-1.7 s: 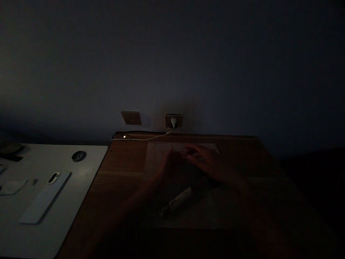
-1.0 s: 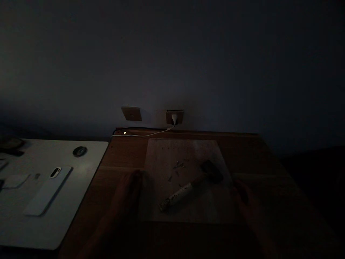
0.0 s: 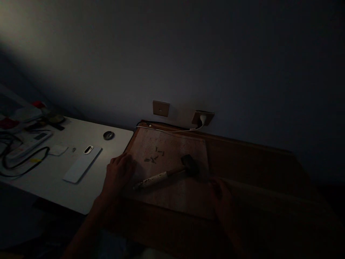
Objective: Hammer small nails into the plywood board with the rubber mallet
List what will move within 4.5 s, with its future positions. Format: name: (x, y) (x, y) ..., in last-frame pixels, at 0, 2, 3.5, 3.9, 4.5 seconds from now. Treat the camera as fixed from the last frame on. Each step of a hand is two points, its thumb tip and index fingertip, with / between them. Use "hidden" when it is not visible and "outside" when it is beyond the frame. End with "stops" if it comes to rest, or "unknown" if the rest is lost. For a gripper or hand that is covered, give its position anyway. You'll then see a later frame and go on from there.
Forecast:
rubber mallet with pale handle: (169, 173) (264, 213) (270, 214) (269, 214) (263, 188)
plywood board: (169, 172) (205, 190) stops
bunch of small nails: (155, 155) (200, 168) stops
left hand: (132, 164)/(131, 159) (179, 177)/(183, 177) (223, 159)/(228, 158) (223, 161)/(227, 159) (224, 162)/(228, 157)
right hand: (206, 183)/(205, 179) (256, 212)/(236, 216) (254, 216)/(250, 206) (256, 216)/(249, 203) (246, 180)/(241, 175)

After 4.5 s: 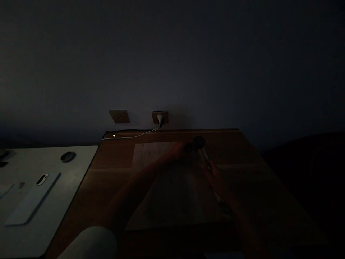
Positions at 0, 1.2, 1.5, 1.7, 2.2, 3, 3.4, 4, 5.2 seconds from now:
rubber mallet with pale handle: (208, 166) (205, 168) (205, 168) (208, 171) (205, 170) (200, 168) (203, 169) (203, 171) (194, 169)
left hand: (189, 153)/(192, 147) (183, 184)/(182, 187) (180, 158)/(185, 157) (181, 150)/(185, 149) (183, 152)/(187, 151) (176, 164)/(181, 161) (177, 168)/(179, 170) (176, 152)/(179, 150) (171, 159)/(175, 154)
right hand: (202, 164)/(202, 160) (199, 166)/(199, 163) (199, 166)/(200, 163) (201, 169)/(202, 166) (199, 168)/(200, 164) (194, 166)/(195, 163) (196, 167)/(198, 163) (196, 169)/(196, 167) (187, 167)/(189, 163)

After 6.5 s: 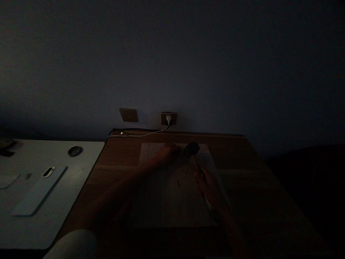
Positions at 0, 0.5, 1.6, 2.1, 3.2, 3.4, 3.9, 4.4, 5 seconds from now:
rubber mallet with pale handle: (201, 171) (192, 168) (201, 171) (196, 170) (187, 167) (191, 166) (192, 168) (190, 168) (186, 169)
left hand: (176, 154)/(180, 153) (176, 154)/(179, 146) (166, 153)/(172, 151) (168, 154)/(173, 153) (169, 157)/(170, 154) (173, 164)/(173, 163) (160, 154)/(166, 152) (163, 154)/(168, 151) (164, 154)/(168, 147)
right hand: (195, 171)/(194, 169) (186, 167)/(185, 167) (194, 169)/(195, 172) (190, 170)/(190, 168) (181, 167)/(183, 163) (183, 166)/(184, 164) (185, 167)/(185, 168) (183, 167)/(182, 167) (178, 167)/(179, 164)

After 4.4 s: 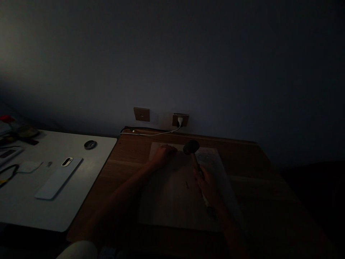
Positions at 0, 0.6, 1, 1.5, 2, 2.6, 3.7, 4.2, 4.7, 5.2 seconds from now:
rubber mallet with pale handle: (199, 170) (195, 171) (191, 170) (191, 171) (193, 171) (188, 169) (201, 172) (191, 172) (179, 168) (190, 183)
left hand: (172, 154)/(177, 152) (173, 154)/(177, 148) (173, 154)/(176, 146) (174, 176)/(176, 176) (168, 153)/(172, 152) (168, 154)/(172, 145) (172, 160)/(177, 160) (163, 154)/(167, 153) (162, 154)/(164, 143) (163, 154)/(166, 145)
right hand: (193, 169)/(192, 169) (188, 168)/(188, 166) (184, 169)/(183, 168) (185, 168)/(185, 166) (187, 169)/(186, 167) (181, 167)/(180, 165) (194, 170)/(193, 171) (184, 170)/(183, 170) (172, 167)/(172, 166) (192, 177)/(187, 183)

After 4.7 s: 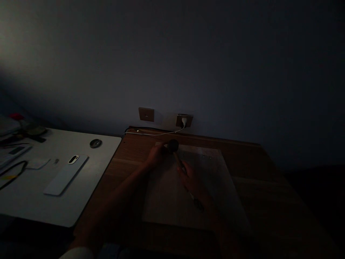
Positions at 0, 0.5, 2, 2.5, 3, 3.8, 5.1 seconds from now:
rubber mallet with pale handle: (183, 168) (195, 183) (257, 183) (218, 178) (184, 175) (211, 184) (212, 183)
plywood board: (191, 185) (191, 185) (251, 182) (218, 178) (190, 174) (187, 174) (187, 174)
bunch of small nails: hidden hidden (231, 153) (207, 149) (184, 147) (185, 148) hidden
left hand: (165, 154)/(168, 143) (167, 154)/(169, 145) (218, 200)/(223, 185) (179, 182)/(187, 170) (146, 182)/(156, 170) (152, 184)/(159, 171) (171, 146)/(173, 148)
right hand: (177, 166)/(175, 166) (197, 177)/(191, 183) unknown

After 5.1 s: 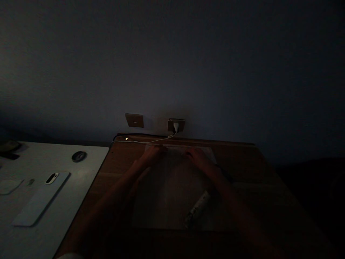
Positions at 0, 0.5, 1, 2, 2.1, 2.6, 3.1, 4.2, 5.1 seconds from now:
bunch of small nails: hidden hidden hidden hidden (173, 153) (181, 161) (181, 174) stops
left hand: (164, 153)/(166, 155) (169, 147)/(168, 150) (169, 154)/(171, 152) (171, 147)/(170, 152) (173, 150)/(174, 154) (178, 160)/(185, 164) (146, 179)/(148, 171) (165, 182)/(170, 182) (148, 180)/(150, 170)
right hand: (188, 155)/(184, 156) (182, 154)/(178, 154) (178, 154)/(173, 153) (177, 148)/(172, 147) (174, 152)/(169, 150) (193, 159)/(187, 158) (233, 197)/(232, 191) (221, 201)/(221, 194) (227, 200)/(227, 195)

